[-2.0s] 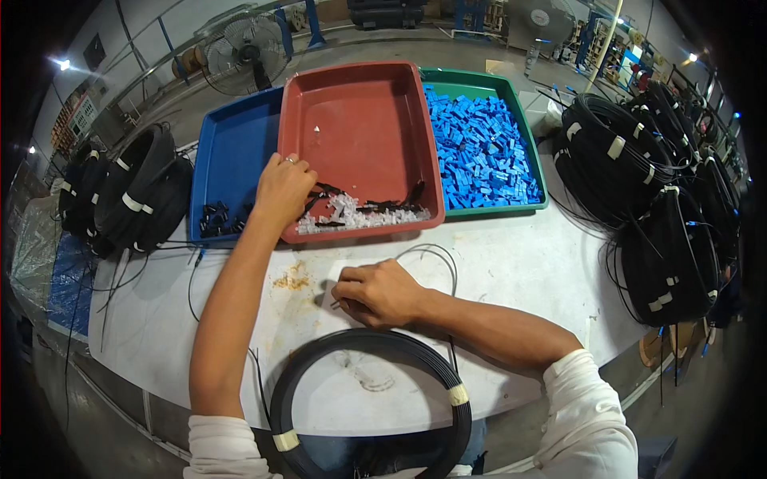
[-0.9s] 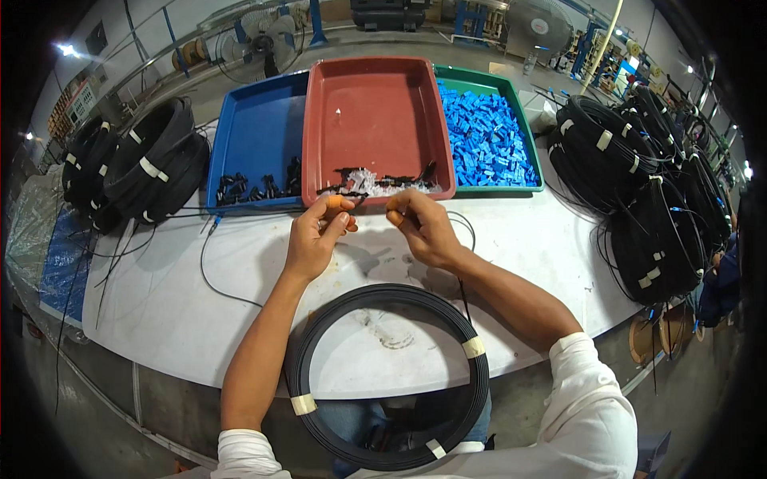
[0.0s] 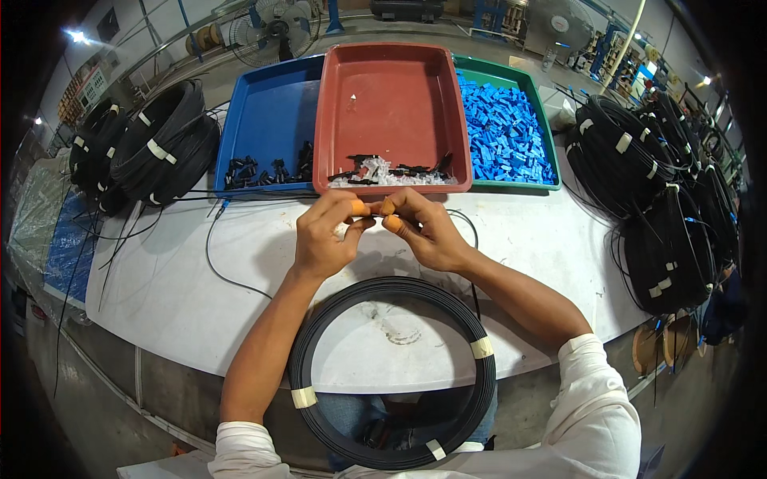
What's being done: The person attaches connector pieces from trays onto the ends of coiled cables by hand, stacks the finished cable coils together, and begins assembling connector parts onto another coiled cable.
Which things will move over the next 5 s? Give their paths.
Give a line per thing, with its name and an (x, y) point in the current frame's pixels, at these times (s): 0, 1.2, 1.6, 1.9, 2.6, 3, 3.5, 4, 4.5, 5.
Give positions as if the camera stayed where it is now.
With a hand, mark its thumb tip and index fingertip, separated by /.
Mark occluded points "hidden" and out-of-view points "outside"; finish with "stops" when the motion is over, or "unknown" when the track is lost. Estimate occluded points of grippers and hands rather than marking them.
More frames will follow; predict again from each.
small black connector piece: (369, 217) (364, 212) (368, 212) (360, 213) (339, 192) hidden hidden hidden hidden hidden
small black connector piece: hidden hidden hidden hidden hidden hidden (356, 154) (363, 167) (368, 205) (377, 210)
left hand: (367, 218)/(364, 206) (367, 220)/(372, 202) (372, 223)/(362, 201) (367, 217)/(351, 198) (336, 197)/(338, 184) (347, 152)/(352, 142) (355, 154)/(362, 143) (371, 183)/(361, 146) (376, 224)/(367, 190) (382, 227)/(371, 191)
right hand: (385, 222)/(385, 211) (389, 215)/(391, 205) (412, 222)/(412, 214) (405, 221)/(404, 211) (392, 243)/(383, 235) (395, 241)/(381, 231) (391, 241)/(379, 231) (395, 232)/(388, 224) (412, 206)/(412, 197) (411, 213)/(409, 206)

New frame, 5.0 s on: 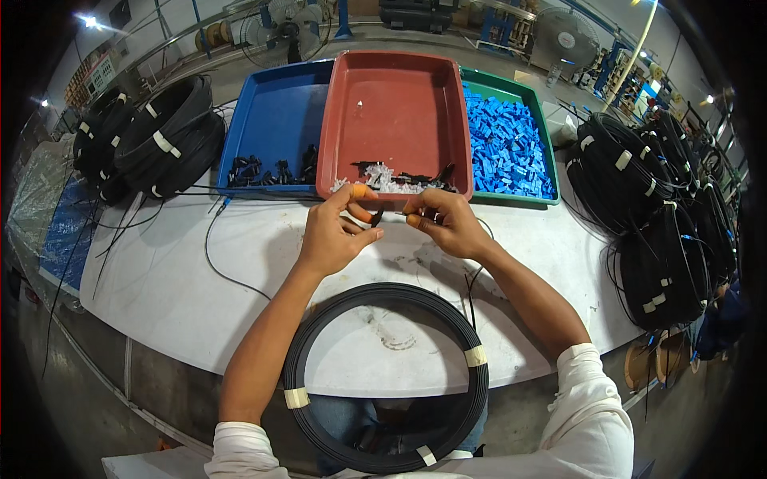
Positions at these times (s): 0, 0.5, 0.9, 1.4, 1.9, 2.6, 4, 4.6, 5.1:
small black connector piece: hidden hidden hidden hidden hidden (366, 187) (377, 203) (376, 207) (379, 215)
left hand: (380, 233)/(371, 197) (373, 233)/(372, 203) (372, 232)/(365, 199) (366, 225)/(354, 197) (358, 216)/(366, 203) (351, 184)/(363, 176) (381, 223)/(373, 185) (375, 220)/(369, 199) (375, 223)/(369, 196)
right hand: (410, 221)/(408, 214) (408, 228)/(405, 220) (409, 230)/(406, 225) (406, 224)/(402, 215) (400, 243)/(394, 236) (405, 236)/(396, 226) (410, 221)/(406, 212) (408, 225)/(404, 218) (416, 221)/(414, 215)

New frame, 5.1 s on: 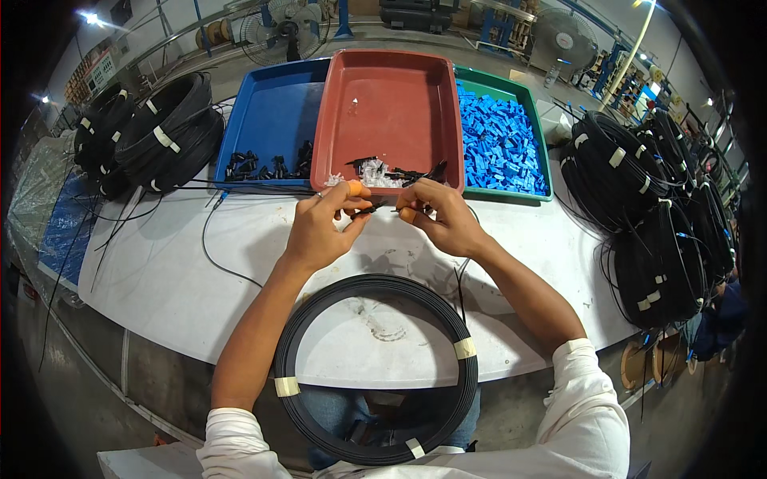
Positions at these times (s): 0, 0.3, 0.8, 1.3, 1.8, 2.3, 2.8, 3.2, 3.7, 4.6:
small black connector piece: (370, 208) (376, 206) (376, 209) (380, 212) (381, 218) (376, 222) (378, 222) (375, 221) (374, 222) (369, 215)
left hand: (367, 217)/(360, 189) (367, 216)/(366, 198) (363, 216)/(365, 205) (365, 213)/(370, 205) (361, 212)/(373, 209) (374, 229)/(376, 214) (380, 229)/(377, 216) (379, 227)/(380, 213) (379, 227)/(378, 216) (375, 221)/(375, 215)
right hand: (407, 215)/(405, 209) (406, 204)/(406, 195) (399, 223)/(398, 217) (403, 215)/(398, 208) (401, 217)/(400, 216) (403, 223)/(401, 219) (403, 226)/(398, 219) (402, 228)/(398, 220) (405, 228)/(402, 211) (393, 224)/(400, 218)

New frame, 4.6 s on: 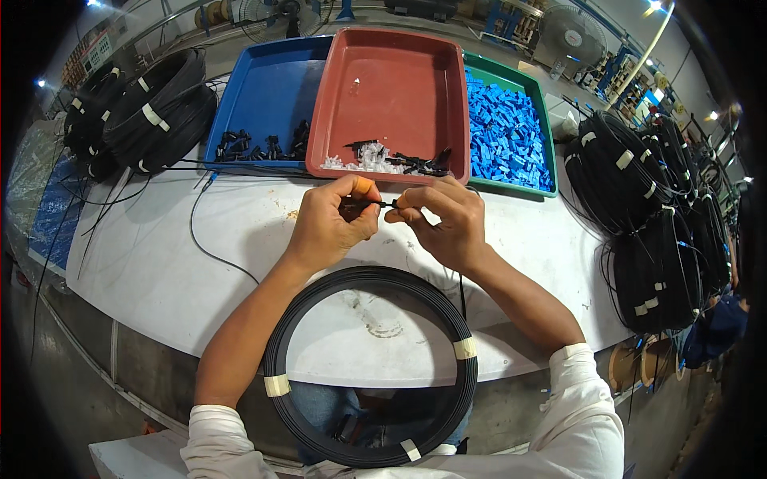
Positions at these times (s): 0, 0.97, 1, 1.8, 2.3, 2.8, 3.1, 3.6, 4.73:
left hand: (375, 210)/(375, 203) (385, 216)/(385, 207) (386, 216)/(386, 207) (389, 218)/(389, 207) (386, 211)/(387, 195) (371, 212)/(372, 207) (366, 211)/(372, 208) (369, 197)/(372, 193) (362, 204)/(365, 189)
right hand: (395, 214)/(403, 208) (404, 224)/(408, 215) (407, 221)/(410, 215) (419, 216)/(417, 216) (409, 206)/(404, 202) (397, 217)/(398, 218) (394, 218)/(396, 218) (393, 204)/(392, 200) (402, 197)/(402, 192)

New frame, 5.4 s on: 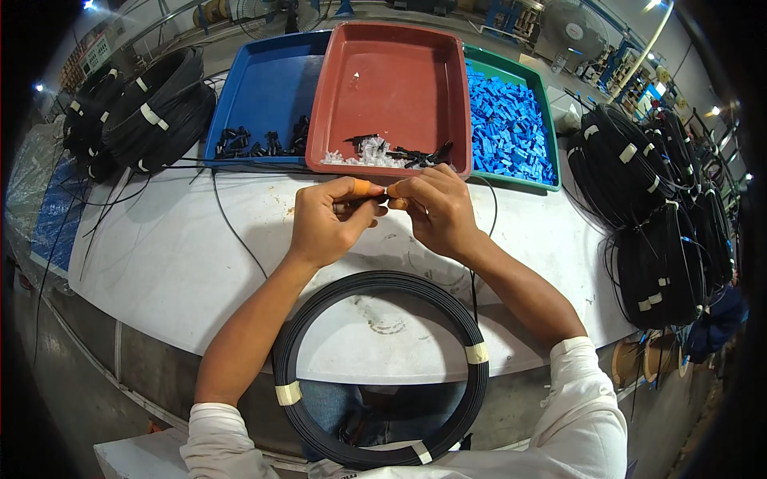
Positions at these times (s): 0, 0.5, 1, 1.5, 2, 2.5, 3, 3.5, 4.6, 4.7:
small black connector piece: (381, 198) (382, 197) (379, 203) (381, 201) (375, 199) (380, 199) (379, 197) (377, 193) (377, 186) (377, 180)
left hand: (370, 203)/(379, 192) (372, 203)/(377, 189) (367, 202)/(377, 195) (370, 208)/(379, 197) (358, 198)/(369, 190) (356, 198)/(373, 187) (363, 200)/(374, 189) (355, 197)/(367, 190) (358, 182)/(370, 179) (357, 182)/(368, 176)
right hand: (404, 200)/(398, 196) (402, 201)/(404, 202) (399, 204)/(398, 205) (406, 204)/(402, 204) (395, 206)/(394, 199) (403, 202)/(393, 199) (405, 201)/(397, 198) (399, 204)/(397, 193) (387, 191)/(388, 185) (391, 184)/(389, 179)

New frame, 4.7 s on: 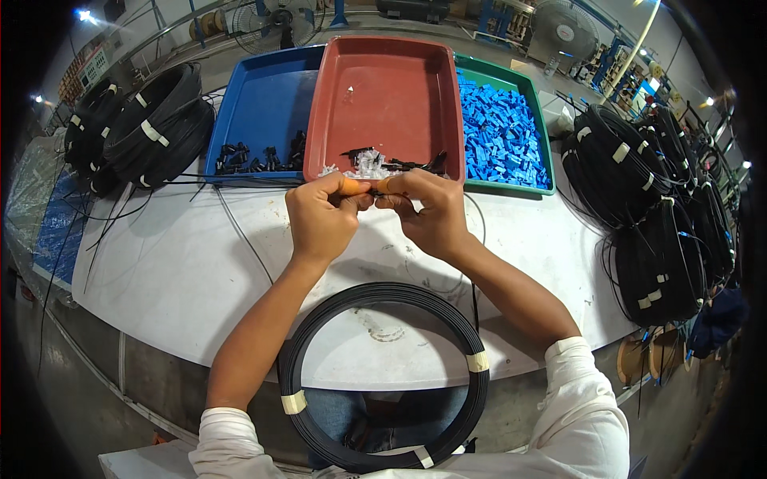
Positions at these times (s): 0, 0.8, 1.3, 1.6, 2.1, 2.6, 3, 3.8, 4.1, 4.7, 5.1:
taped black cable coil: (383, 292) (383, 296) (379, 260) stops
small black connector piece: (372, 193) (356, 178) (356, 186) (374, 212) (379, 225) (381, 222) (382, 209) (383, 209) (377, 213) stops
left hand: (353, 195)/(363, 189) (342, 177)/(339, 161) (335, 191)/(338, 185) (364, 209)/(363, 208) (355, 220)/(366, 224) (358, 223)/(366, 224) (364, 211)/(368, 208) (359, 209)/(366, 207) (361, 211)/(362, 214) (350, 223)/(364, 223) (353, 220)/(365, 215)
right hand: (385, 197)/(384, 192) (373, 333)/(351, 291) (388, 209)/(392, 188) (389, 215)/(388, 205) (388, 229)/(389, 219) (401, 227)/(396, 224) (394, 222)/(394, 209) (402, 214)/(400, 213) (389, 222)/(391, 213) (406, 226)/(391, 218) (397, 224)/(387, 218)

